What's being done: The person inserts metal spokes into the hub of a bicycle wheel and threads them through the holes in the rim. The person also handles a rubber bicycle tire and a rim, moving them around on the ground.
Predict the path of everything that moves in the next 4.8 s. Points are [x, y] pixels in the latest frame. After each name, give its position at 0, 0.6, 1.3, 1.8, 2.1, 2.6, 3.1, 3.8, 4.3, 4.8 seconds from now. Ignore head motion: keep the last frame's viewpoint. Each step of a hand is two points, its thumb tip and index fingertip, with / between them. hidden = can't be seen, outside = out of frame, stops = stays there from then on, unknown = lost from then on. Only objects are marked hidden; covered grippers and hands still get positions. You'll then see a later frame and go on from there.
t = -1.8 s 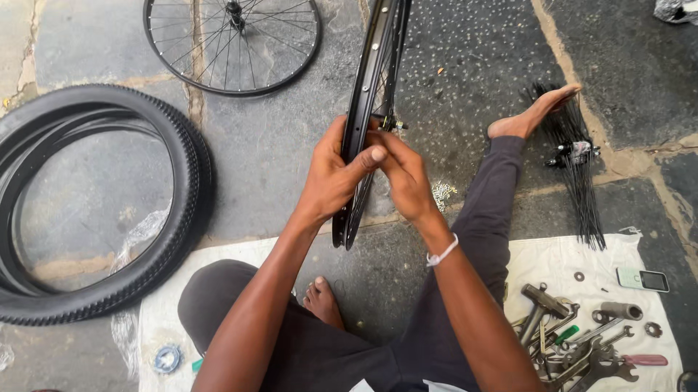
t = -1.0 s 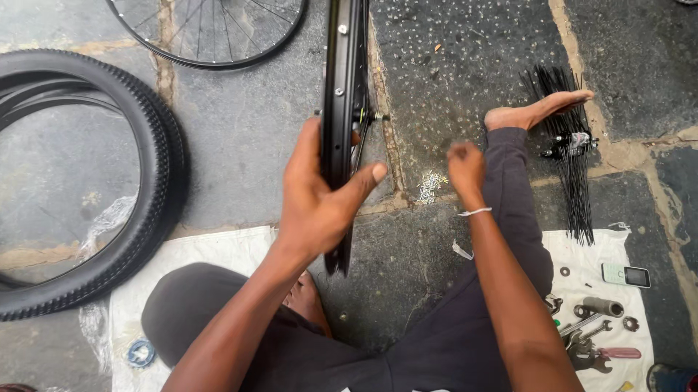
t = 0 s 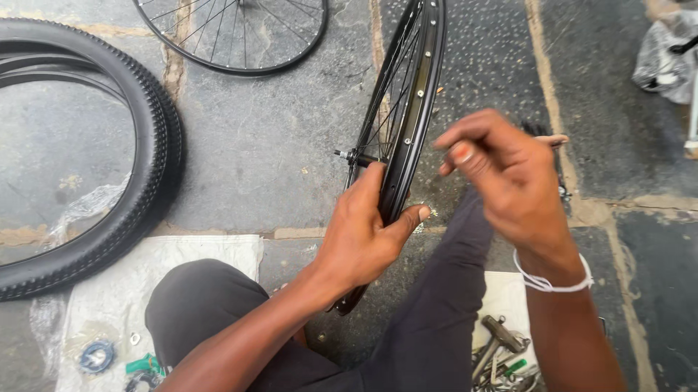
black spoked bicycle wheel: [387, 152] [375, 162] [370, 159] [369, 156] [367, 156] [364, 157] [360, 150] [362, 143] [368, 149] [376, 154]
left hand: [426, 207]/[395, 192] [428, 203]/[406, 182] [380, 156]/[376, 123] [379, 153]/[375, 121] [378, 151]/[373, 119] [375, 147]/[372, 115] [349, 144]/[350, 110] [324, 138]/[333, 111] [333, 126]/[349, 123] [386, 141]/[382, 117]
right hand: [459, 153]/[449, 145] [405, 181]/[398, 143] [399, 163]/[372, 151] [389, 155]/[367, 143] [389, 153]/[367, 138] [382, 146]/[371, 119] [365, 149]/[341, 135] [337, 168]/[336, 140] [363, 146]/[350, 161] [392, 152]/[373, 145]

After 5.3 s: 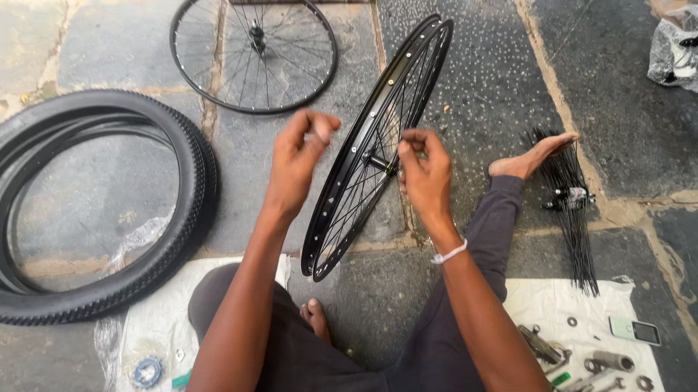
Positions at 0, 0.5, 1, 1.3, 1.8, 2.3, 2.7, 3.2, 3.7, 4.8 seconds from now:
black spoked bicycle wheel: [377, 152] [380, 140] [376, 157] [364, 171] [391, 173] [403, 168] [407, 166] [400, 164] [390, 166] [381, 163]
left hand: [346, 131]/[341, 116] [383, 163]/[361, 131] [409, 190]/[384, 160] [401, 200]/[376, 190] [421, 213]/[401, 190] [437, 206]/[419, 178] [441, 203]/[418, 187] [385, 166]/[379, 135] [376, 165]/[372, 136] [370, 162]/[361, 136]
right hand: [404, 151]/[404, 144] [378, 165]/[376, 160] [434, 174]/[440, 163] [435, 233]/[434, 226] [440, 172]/[437, 170] [415, 183]/[407, 149] [420, 184]/[419, 139] [413, 184]/[393, 159] [397, 174]/[379, 154] [395, 187]/[382, 154]

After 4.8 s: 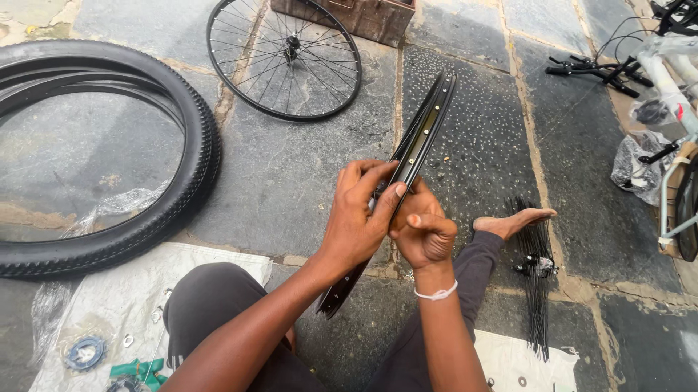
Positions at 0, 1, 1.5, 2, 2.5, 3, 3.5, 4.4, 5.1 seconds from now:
black spoked bicycle wheel: [389, 192] [352, 92] [302, 47] [354, 91] stops
black knobby bicycle tire: [76, 158] [76, 158] [76, 158] [76, 158] [76, 158] [76, 158] [76, 154] [88, 156] [192, 63]
bare black wheel rim: hidden hidden hidden hidden hidden hidden hidden [77, 151] [110, 67]
left hand: [401, 187]/[395, 162] [331, 46]/[324, 48] [252, 66]/[239, 82] [238, 176]/[237, 178] [277, 324]/[274, 314] [229, 379]/[222, 350] [201, 225]/[156, 199] outside [184, 165]/[187, 126]
right hand: [409, 216]/[403, 183] [520, 207]/[523, 205] unknown

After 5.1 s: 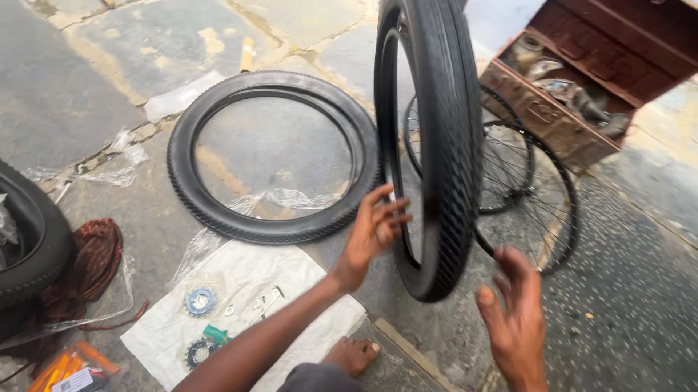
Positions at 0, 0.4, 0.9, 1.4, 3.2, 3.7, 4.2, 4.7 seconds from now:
black knobby bicycle tire: [428, 136] [469, 200] [502, 239] [554, 269] hidden hidden outside [4, 282]
bare black wheel rim: [414, 142] [458, 220] [477, 247] [504, 305] [304, 197] stops
left hand: [390, 220]/[389, 179] [455, 147]/[467, 163] [506, 205]/[514, 228] [481, 146]/[484, 196] unknown
right hand: [484, 296]/[507, 267] [473, 313]/[532, 282] [526, 296]/[657, 253] [567, 335]/outside outside/[546, 364] outside/[416, 378] outside outside

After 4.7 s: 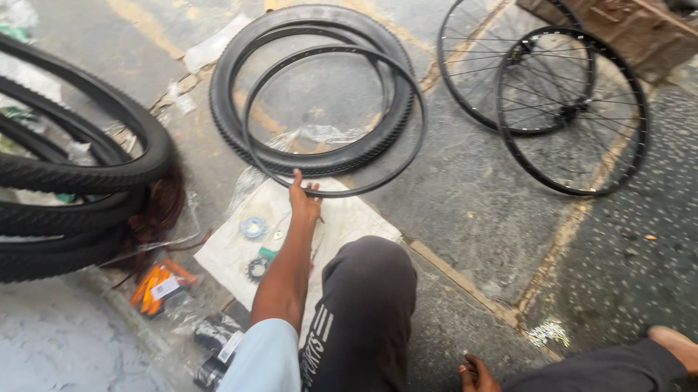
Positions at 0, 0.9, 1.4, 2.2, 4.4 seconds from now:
bare black wheel rim: [334, 121] [464, 152] [474, 125] [469, 116] [404, 171]
left hand: [292, 155]/[301, 168] [522, 100]/[498, 108] [535, 118]/[500, 82] [518, 103]/[494, 75] unknown
right hand: [457, 349]/[467, 337] [478, 183]/[518, 155] [471, 337]/[483, 335] [401, 341]/[400, 334] outside

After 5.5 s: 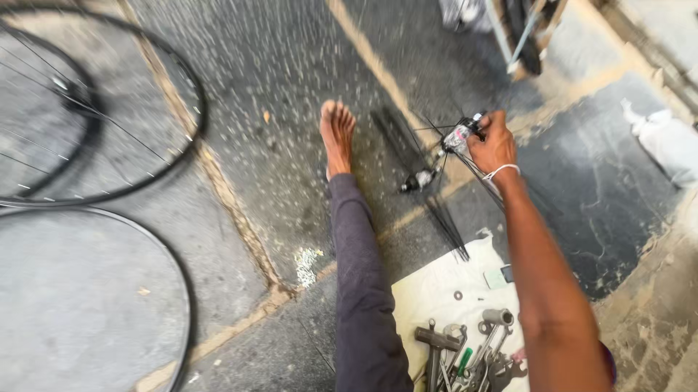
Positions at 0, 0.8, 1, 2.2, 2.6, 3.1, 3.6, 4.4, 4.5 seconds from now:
black hub with loose spokes: [462, 136] [126, 374] outside [40, 373] [41, 336] outside outside outside outside
clear plastic wrapper with pink band: [459, 138] hidden hidden hidden [207, 321] hidden hidden hidden hidden
left hand: [340, 82]/[348, 80] [104, 384]/[11, 337] [151, 293]/[155, 296] outside outside outside outside outside outside
right hand: [469, 131]/[485, 116] [181, 228]/[216, 215] [84, 302]/[81, 274] [84, 349]/[85, 326] [256, 322]/[270, 312] [364, 262]/[378, 234] outside/[78, 368] outside/[90, 364] [156, 390]/[141, 327]

